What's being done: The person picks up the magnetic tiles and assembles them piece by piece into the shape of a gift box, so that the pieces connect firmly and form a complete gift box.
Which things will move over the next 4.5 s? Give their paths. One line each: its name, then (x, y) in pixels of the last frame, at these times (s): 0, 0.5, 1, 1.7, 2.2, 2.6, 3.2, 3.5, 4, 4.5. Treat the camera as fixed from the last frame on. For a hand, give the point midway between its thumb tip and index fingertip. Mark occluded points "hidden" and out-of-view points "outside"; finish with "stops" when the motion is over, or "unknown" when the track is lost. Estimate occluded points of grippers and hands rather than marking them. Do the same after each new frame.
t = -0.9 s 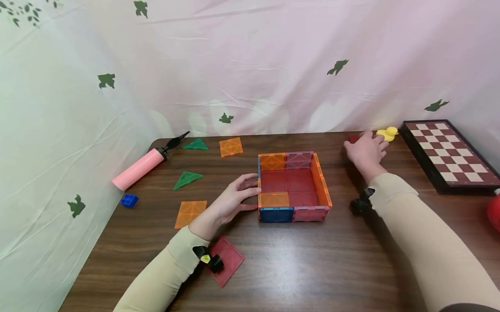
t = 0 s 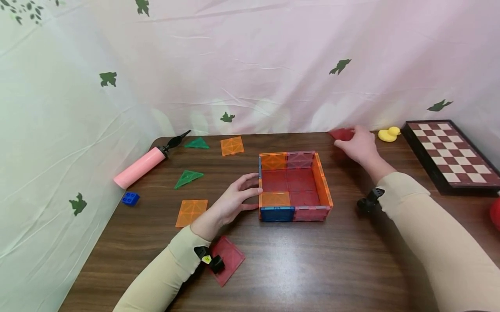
red square tile: (344, 135) (292, 144) (273, 164) stops
red square tile: (227, 260) (227, 260) (227, 260) (227, 260) (227, 260) (220, 261) (225, 267) (237, 270) (258, 274) (274, 255)
left hand: (263, 182) (264, 181) (263, 180) (262, 180) (263, 161) stops
right hand: (348, 134) (294, 147) (274, 168) (274, 166) (247, 239) (231, 278) (229, 277) (241, 281) (260, 286) (274, 264)

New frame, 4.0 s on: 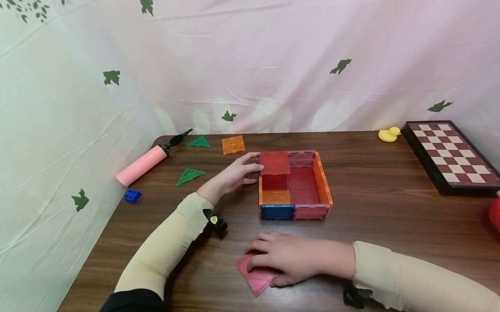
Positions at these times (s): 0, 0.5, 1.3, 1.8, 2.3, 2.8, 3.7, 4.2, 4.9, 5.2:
red square tile: (259, 271) (275, 252) (305, 161) stops
orange square tile: (188, 202) (188, 202) (188, 202) (188, 202) (188, 202) (188, 202) (218, 194) (278, 181) (287, 181) (286, 180)
right hand: (261, 283) (275, 261) (308, 166) (306, 164) (316, 154) stops

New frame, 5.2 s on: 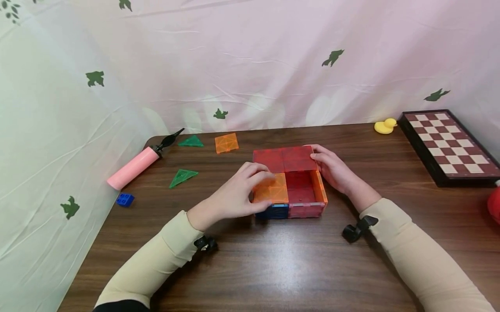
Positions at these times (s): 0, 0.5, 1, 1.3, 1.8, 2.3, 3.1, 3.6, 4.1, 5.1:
red square tile: (268, 160) (268, 160) (268, 160) (268, 160) (268, 160) (268, 160) (268, 160) (268, 160) (268, 160) (283, 153)
red square tile: (298, 159) (298, 159) (298, 159) (298, 159) (298, 159) (298, 159) (298, 159) (298, 159) (299, 158) (309, 167)
orange square tile: (271, 188) (270, 187) (270, 187) (270, 187) (270, 187) (270, 187) (270, 187) (270, 187) (269, 188) (261, 171)
orange square tile: (227, 143) (227, 142) (227, 154) (227, 162) (230, 162) (239, 149) (310, 180) (310, 186) (306, 186) (291, 189)
left hand: (276, 189) (241, 150) (237, 169) (236, 177) (234, 165) (243, 150) (317, 183) (317, 190) (276, 179) (252, 177)
right hand: (311, 152) (312, 151) (311, 152) (311, 151) (311, 152) (311, 152) (312, 151) (312, 151) (310, 149) (323, 165)

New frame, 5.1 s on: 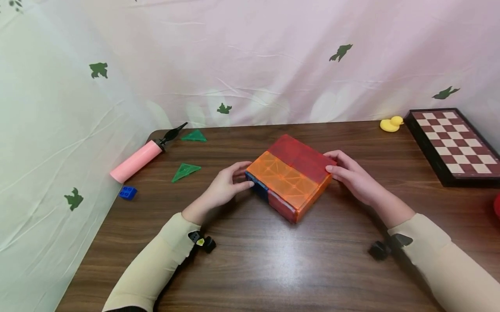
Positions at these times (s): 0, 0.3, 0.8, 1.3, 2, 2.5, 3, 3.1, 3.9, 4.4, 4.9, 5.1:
red square tile: (287, 150) (295, 150) (301, 154) stops
red square tile: (314, 165) (312, 174) (309, 181) stops
orange square tile: (266, 167) (269, 161) (271, 157) (272, 155) stops
orange square tile: (295, 186) (285, 187) (276, 184) stops
light green triangle tile: (185, 171) (185, 171) (185, 171) (185, 171) (187, 168) (187, 170) (188, 170) (190, 171) (266, 158) (277, 161) stops
left hand: (256, 173) (256, 165) (255, 159) (263, 177) (193, 163) (185, 167) (185, 168) (186, 166) (261, 157) (276, 158) (277, 158) (275, 153)
right hand: (329, 162) (332, 173) (332, 180) (326, 168) (326, 154) (318, 147) unknown

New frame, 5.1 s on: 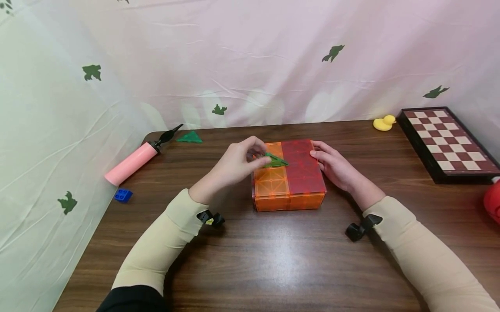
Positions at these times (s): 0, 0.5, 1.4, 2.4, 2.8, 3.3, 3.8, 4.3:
dark green triangle tile: (191, 137) (187, 138) (216, 158) (217, 161) (222, 151) (272, 136) (298, 152) (302, 155)
left hand: (270, 153) (208, 140) (218, 162) (215, 157) (222, 146) (268, 132) (296, 146) (299, 149)

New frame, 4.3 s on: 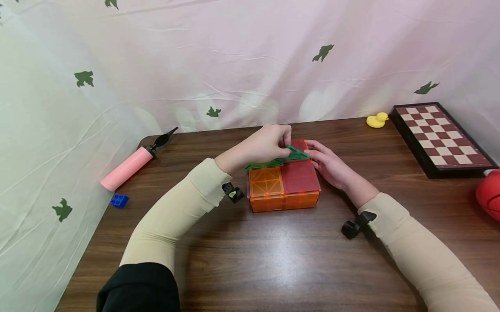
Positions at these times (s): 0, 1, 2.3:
red square tile: (298, 146) (298, 146) (284, 146)
left hand: (292, 149) (295, 153) (252, 179)
right hand: (308, 146) (308, 144) (315, 171)

